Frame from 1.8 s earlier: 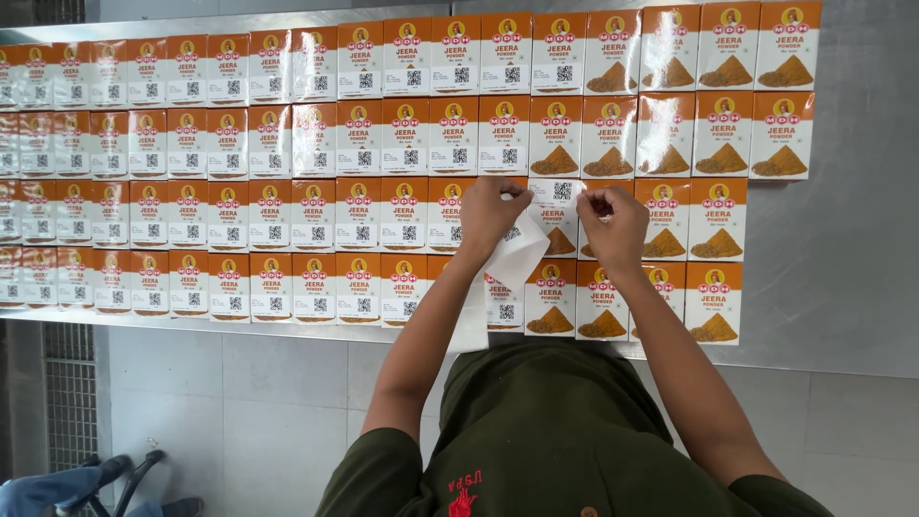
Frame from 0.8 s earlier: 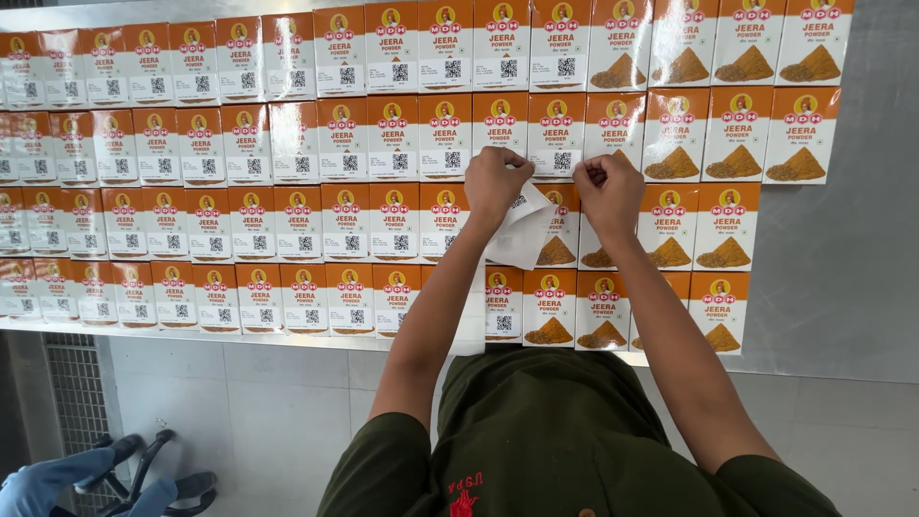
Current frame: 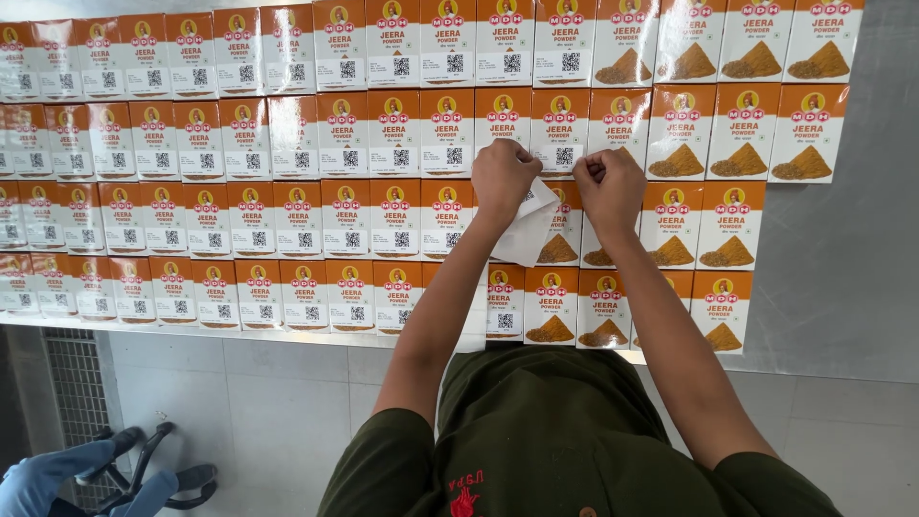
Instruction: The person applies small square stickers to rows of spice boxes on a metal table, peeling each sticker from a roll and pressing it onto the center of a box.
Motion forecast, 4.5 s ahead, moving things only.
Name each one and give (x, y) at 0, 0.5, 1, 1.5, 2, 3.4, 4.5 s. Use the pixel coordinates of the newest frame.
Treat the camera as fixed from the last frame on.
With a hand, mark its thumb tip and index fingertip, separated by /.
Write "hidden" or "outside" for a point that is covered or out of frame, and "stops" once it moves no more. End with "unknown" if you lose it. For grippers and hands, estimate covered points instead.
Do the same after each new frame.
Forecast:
white strip of QR stickers: (523, 224) (516, 227) (508, 254) (515, 265) (523, 324) (528, 408) (531, 401)
white QR code sticker: hidden hidden hidden hidden (546, 289) (547, 373) (569, 365)
left hand: (536, 163)/(528, 165) (538, 163)/(516, 169) (514, 184)/(494, 182) (507, 238)/(505, 222) (545, 292)/(531, 261) (542, 397)/(546, 383) (531, 388)/(530, 370)
right hand: (578, 162)/(586, 170) (581, 160)/(591, 169) (534, 194)/(538, 150) (571, 194)/(600, 148) (580, 297)/(603, 266) (555, 393)/(558, 385) (593, 366)/(598, 362)

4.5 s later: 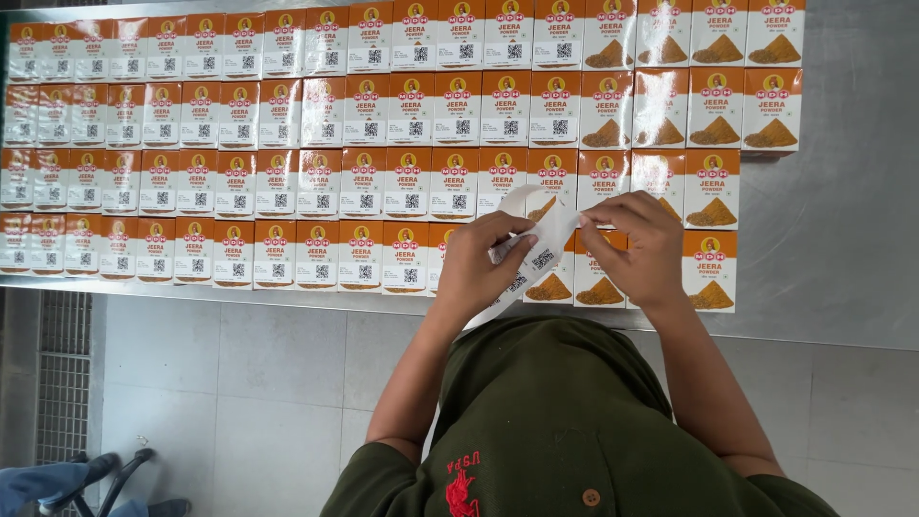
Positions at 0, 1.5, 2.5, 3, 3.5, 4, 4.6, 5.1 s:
white strip of QR stickers: (531, 258) (455, 314) (528, 275) (529, 275) (523, 271) (529, 243) (427, 304) (387, 302)
white QR code sticker: (563, 223) (590, 223) (570, 218) (559, 224) (550, 223) (548, 188) (533, 179) (541, 183)
left hand: (531, 240)/(530, 226) (477, 264)/(494, 262) (546, 231)/(548, 231) (536, 232)/(537, 232) (524, 232)/(522, 231) (531, 205)/(526, 205) (429, 257)/(423, 244) (421, 250)/(419, 240)
right hand: (583, 220)/(587, 216) (615, 209)/(622, 204) (571, 246)/(585, 235) (594, 230)/(587, 227) (590, 234)/(588, 229) (574, 202)/(577, 198) (565, 203)/(566, 199) (575, 201)/(577, 194)

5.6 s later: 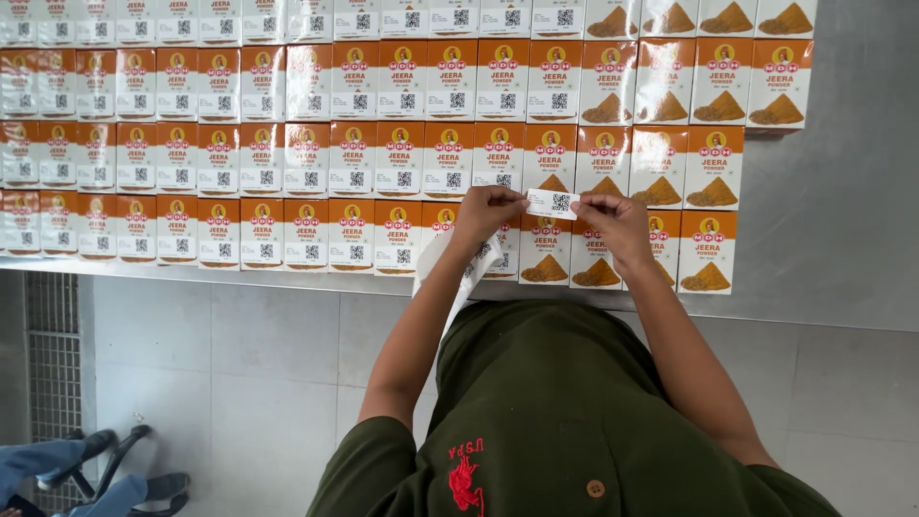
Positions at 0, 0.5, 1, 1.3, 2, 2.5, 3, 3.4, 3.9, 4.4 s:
white strip of QR stickers: (475, 264) (490, 256) (497, 257) (498, 258) (498, 256) (497, 257) (496, 266) (515, 272) (540, 291) (553, 308)
white QR code sticker: (551, 204) (558, 194) (557, 185) (555, 184) (555, 184) (588, 219) stops
left hand: (525, 204)/(523, 200) (532, 197)/(526, 198) (529, 197)/(521, 197) (529, 196)/(521, 197) (531, 194)/(508, 195) (514, 185)/(502, 188) (514, 184)/(511, 194) (530, 185)/(535, 195) (541, 257)/(538, 242) (567, 269)/(559, 258)
right hand: (575, 207)/(577, 200) (573, 202)/(576, 199) (569, 196)/(572, 194) (568, 196)/(571, 194) (566, 195)/(573, 194) (531, 226)/(534, 188) (562, 223)/(590, 187) (550, 265)/(555, 246) (594, 270)/(582, 243) (572, 272)/(574, 257)

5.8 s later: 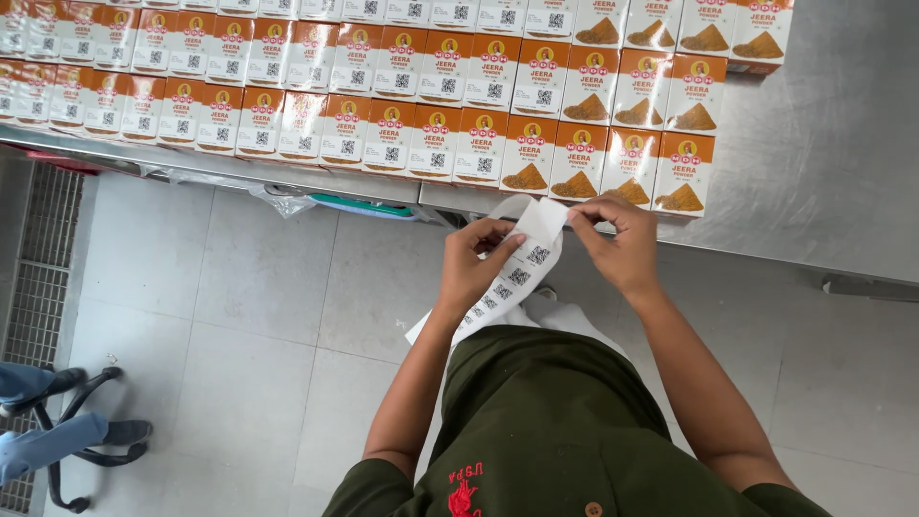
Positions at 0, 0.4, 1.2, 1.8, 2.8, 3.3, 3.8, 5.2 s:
white strip of QR stickers: (514, 276) (493, 244) (483, 284) (506, 265) (498, 269) (494, 263) (508, 247) (511, 249)
white QR code sticker: (543, 221) (573, 173) (567, 157) (514, 122) (537, 150) (542, 154) (551, 148) (554, 149)
left hand: (523, 240)/(520, 233) (481, 210)/(483, 207) (515, 244)/(515, 238) (529, 214)/(530, 220) (530, 218)/(521, 216) (534, 213)/(522, 205) (537, 196)/(519, 185) (538, 195)/(522, 183)
right hand: (574, 215)/(572, 210) (605, 195)/(604, 191) (596, 198)/(600, 193) (536, 232)/(541, 225) (575, 219)/(576, 217) (578, 215)/(580, 216) (578, 198)/(582, 201) (575, 196)/(583, 198)

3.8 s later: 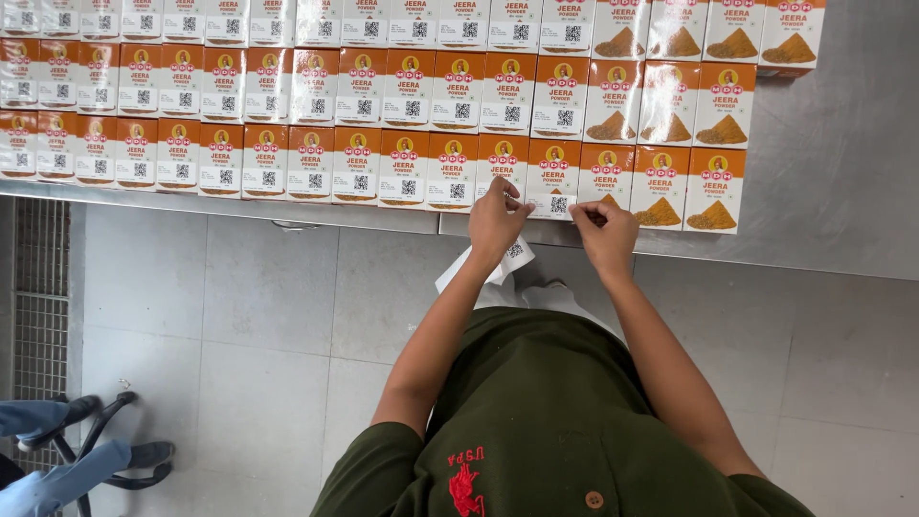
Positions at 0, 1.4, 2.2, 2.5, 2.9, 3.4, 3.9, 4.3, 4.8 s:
white strip of QR stickers: (505, 260) (508, 261) (503, 265) (501, 262) (500, 265) (517, 248) (525, 258) (515, 288) (497, 281)
white QR code sticker: (551, 205) (553, 203) (533, 211) stops
left hand: (531, 207)/(512, 196) (532, 205)/(515, 194) (535, 204)/(509, 199) (534, 203)/(508, 199) (534, 199)/(510, 199) (514, 198)/(507, 194) (524, 237)/(520, 230) (531, 245)/(528, 234) (528, 252)/(528, 242)
right hand: (573, 207)/(577, 209) (570, 204)/(578, 205) (526, 227)/(538, 191) (546, 227)/(572, 187) (531, 266)/(566, 203) (566, 229)/(573, 223) (553, 237)/(557, 221) (536, 246)/(538, 236) (540, 253)/(541, 241)

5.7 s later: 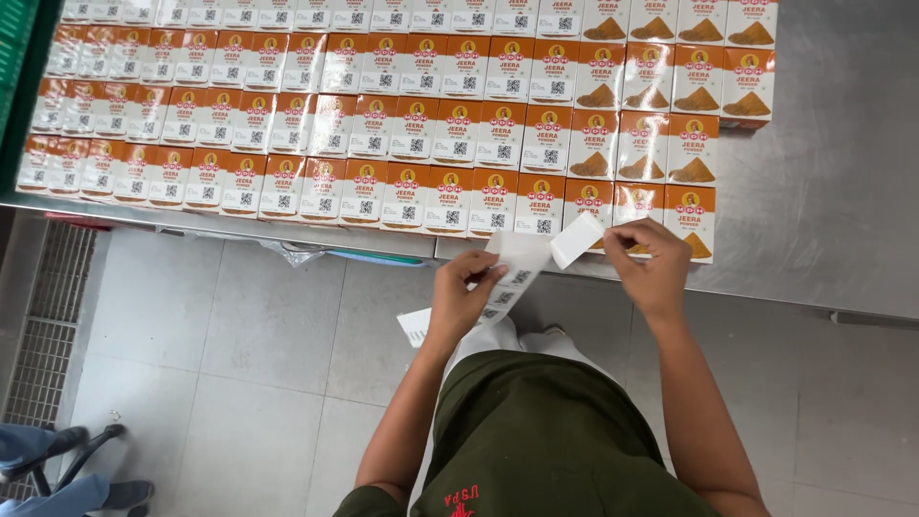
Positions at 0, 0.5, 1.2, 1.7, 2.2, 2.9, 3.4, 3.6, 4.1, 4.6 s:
white strip of QR stickers: (508, 281) (477, 302) (532, 285) (521, 240) (512, 185) (525, 190) (528, 185) stops
white QR code sticker: (577, 238) (622, 231) (595, 219) (589, 158) (580, 92) (582, 64) stops
left hand: (507, 270)/(503, 261) (470, 254)/(461, 248) (571, 223)/(574, 227) (565, 158)/(559, 160) (551, 86)/(545, 90) (561, 62)/(554, 67) (561, 62)/(556, 69) (563, 62)/(557, 68) (565, 62)/(558, 67) (567, 63)/(547, 69)
right hand: (609, 235)/(610, 229) (645, 227)/(647, 226) (579, 243)/(587, 238) (645, 164)/(626, 159) (610, 107)/(611, 102) (603, 65)/(608, 72) (604, 59)/(608, 64) stops

